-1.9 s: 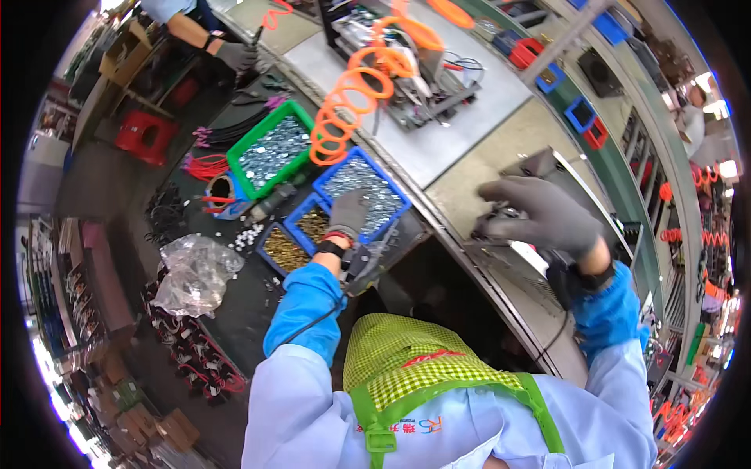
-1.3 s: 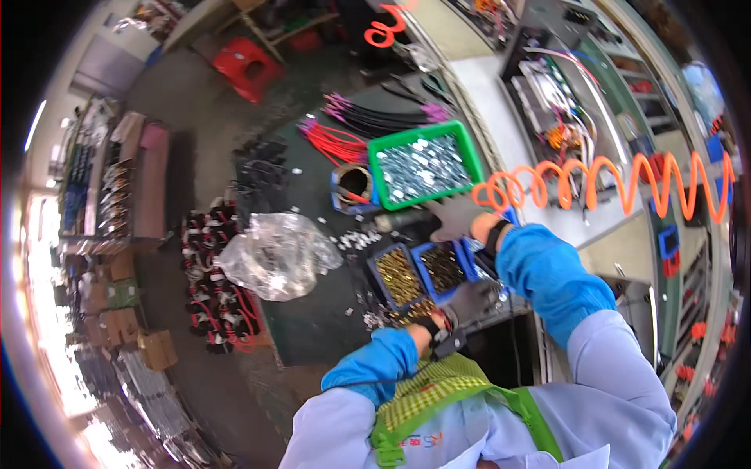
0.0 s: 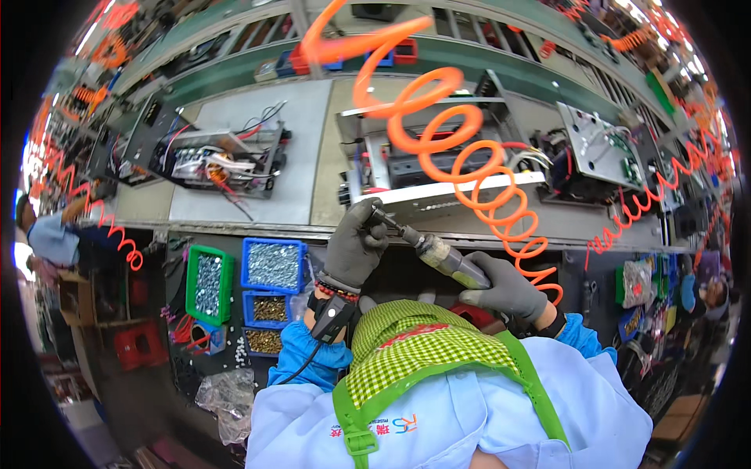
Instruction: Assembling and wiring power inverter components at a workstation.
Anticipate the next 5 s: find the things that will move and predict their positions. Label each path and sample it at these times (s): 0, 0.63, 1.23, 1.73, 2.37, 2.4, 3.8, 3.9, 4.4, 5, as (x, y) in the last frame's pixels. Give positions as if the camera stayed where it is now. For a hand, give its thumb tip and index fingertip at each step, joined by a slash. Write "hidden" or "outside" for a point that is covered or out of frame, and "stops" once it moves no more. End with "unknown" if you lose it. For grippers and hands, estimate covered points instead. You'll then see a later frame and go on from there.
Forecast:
silver-gray pneumatic screwdriver: (446, 258) (509, 280) (510, 261) (509, 255) (505, 245) (508, 247) hidden hidden hidden (501, 256)
left hand: (359, 202)/(371, 206) (476, 235)/(481, 221) (480, 198)/(486, 200) (470, 223)/(475, 214) (423, 134)/(423, 133) (417, 136)/(415, 136) (479, 205)/(486, 211) (468, 202)/(474, 212) (485, 209)/(483, 222) (465, 210)/(472, 212)
right hand: (460, 300)/(461, 267) (515, 308)/(519, 281) (504, 273)/(503, 260) (507, 269)/(500, 265) (510, 273)/(504, 256) (511, 274)/(505, 257) unknown

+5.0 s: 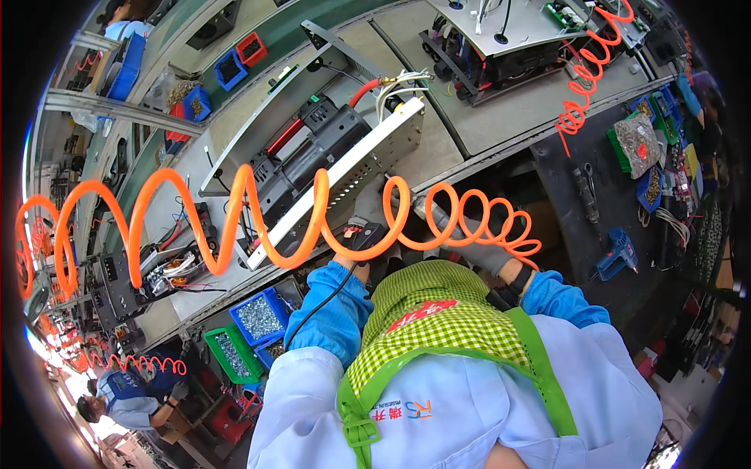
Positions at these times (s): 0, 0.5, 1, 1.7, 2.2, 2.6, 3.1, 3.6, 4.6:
silver-gray pneumatic screwdriver: (432, 213) (417, 207) (425, 210) (409, 260) (383, 268) (364, 269) (363, 265) (366, 268) (356, 273)
left hand: (369, 182)/(380, 178) (359, 194)/(365, 182) (369, 219)/(371, 198) (338, 233)/(346, 229) (329, 232)/(338, 231) (319, 229)/(322, 222) (315, 264)/(318, 255) (308, 226)/(298, 206) (315, 228)/(300, 209)
right hand: (437, 243)/(432, 239) (433, 246)/(430, 243) (433, 245)/(430, 242) (424, 290)/(428, 267) (390, 294)/(401, 280) (363, 292)/(371, 273) (362, 286)/(368, 274) (369, 294)/(379, 280) (358, 296)/(371, 290)

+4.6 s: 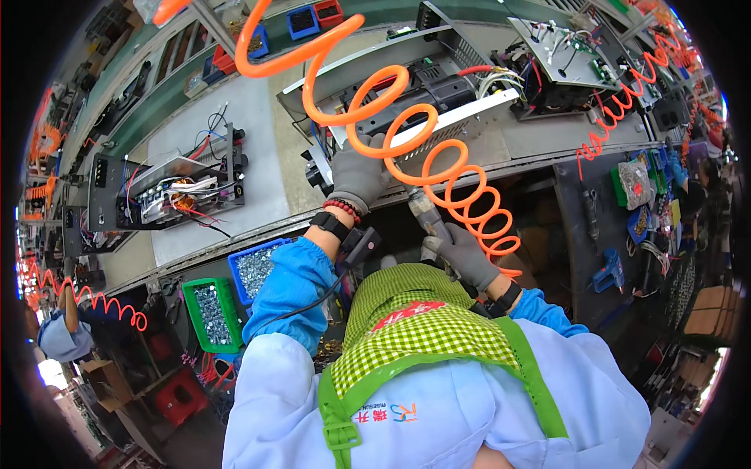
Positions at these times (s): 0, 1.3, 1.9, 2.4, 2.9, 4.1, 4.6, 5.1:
white cylindrical capacitor: hidden hidden hidden (501, 57) hidden (508, 38) (519, 36) (532, 35)
colored wire bundle with white connector: hidden hidden hidden (516, 48) (496, 37) (507, 49) (492, 17) (532, 41)
left hand: (390, 169)/(381, 147) (260, 329)/(234, 315) (240, 297)/(243, 314) (447, 37)/(443, 29) (492, 53)/(496, 46) (506, 42)/(505, 40) (468, 69)/(479, 64) (465, 63)/(462, 55)
right hand: (430, 239)/(435, 240) (414, 216)/(407, 184) (528, 79)/(526, 100) (513, 63)/(508, 65) (511, 40)/(500, 43) (522, 33)/(510, 33) (498, 14)/(484, 18) (537, 36)/(527, 39)

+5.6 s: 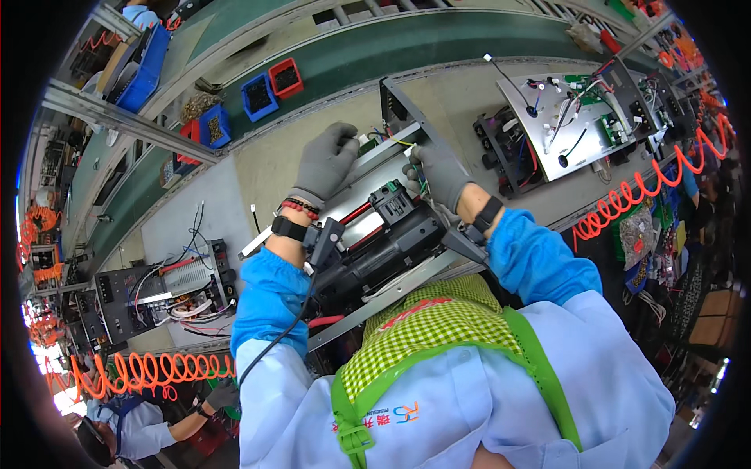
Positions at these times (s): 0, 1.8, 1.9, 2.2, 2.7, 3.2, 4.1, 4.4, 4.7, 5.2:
left hand: (358, 145)/(357, 137) (401, 181)/(395, 168) (404, 178)/(397, 161) (411, 174)/(404, 157) (409, 176)/(402, 167) (400, 158)/(395, 134) (384, 140)/(391, 133) (393, 138)/(396, 133) (398, 132)/(399, 128) (313, 215)/(300, 182)
right hand: (413, 153)/(409, 160) (427, 157)/(420, 164) (428, 157)/(422, 163) (428, 163)/(422, 168) (413, 158)/(407, 165) (416, 140)/(411, 141) (406, 160)/(411, 159) (402, 154)/(411, 157) (400, 149)/(412, 155) (414, 124)/(422, 125)

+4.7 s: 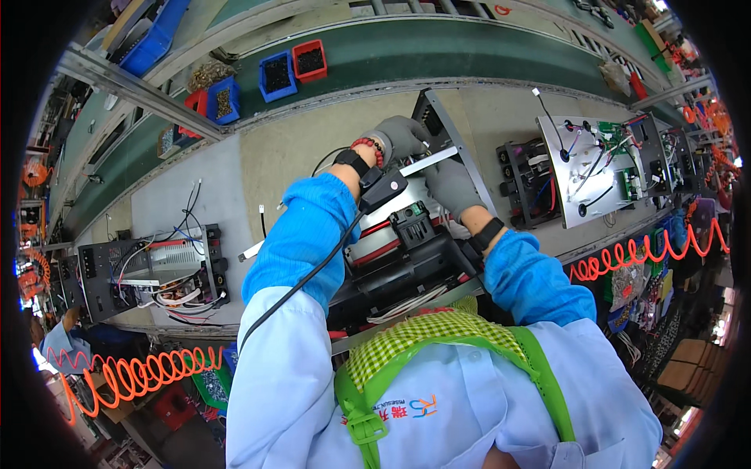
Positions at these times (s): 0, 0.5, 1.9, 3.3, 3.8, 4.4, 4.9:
metal inverter chassis with green circuit boards: (393, 231) (390, 231) (351, 196) stops
dark pneumatic screwdriver with red-banded bit: hidden hidden hidden (573, 333) (571, 326) (583, 314) (680, 364)
white cylindrical capacitor: hidden hidden (467, 243) (412, 271) stops
left hand: (424, 148)/(424, 142) (322, 224)/(312, 185) (350, 321)/(332, 298) (249, 297)/(242, 280) (337, 206)/(339, 191) (354, 340)/(353, 331) (480, 244)/(499, 251)
right hand: (423, 166)/(432, 173) (442, 142)/(447, 143) (461, 233)/(471, 217) (473, 322)/(476, 313) (555, 308)/(568, 299) (564, 314)/(568, 304) (657, 381)/(696, 340)

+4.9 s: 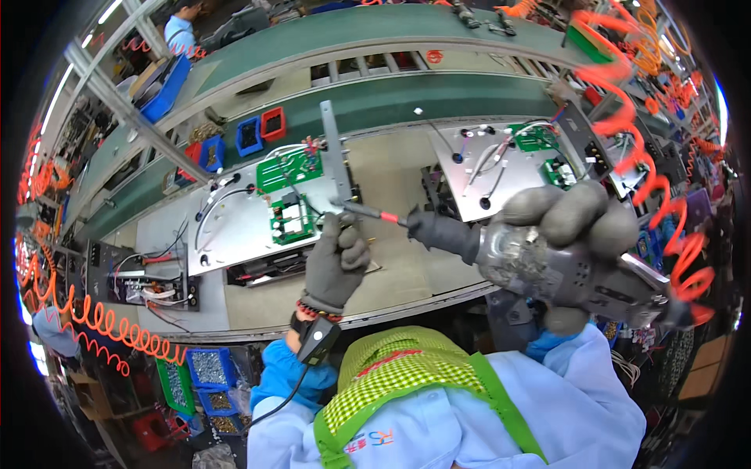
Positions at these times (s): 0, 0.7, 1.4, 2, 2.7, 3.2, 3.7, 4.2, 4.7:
dark pneumatic screwdriver with red-banded bit: (546, 267) (269, 261) (292, 177) (301, 139) (310, 127) (316, 119) (316, 124) (310, 125) (275, 124)
green-yellow ground wire: (307, 202) (282, 191) (293, 176) (316, 157) hidden hidden hidden (327, 161) (334, 162)
left hand: (327, 215)/(348, 223) (277, 211)/(299, 210) (324, 213)/(322, 207) (333, 174)/(336, 174) (336, 171)/(345, 165) (333, 177)/(345, 171) (329, 166)/(339, 164) (331, 166)/(334, 166) (333, 168)/(333, 169)
right hand: (550, 333)/(596, 234) (351, 299)/(354, 228) (359, 208)/(367, 131) (355, 164)/(363, 110) unknown

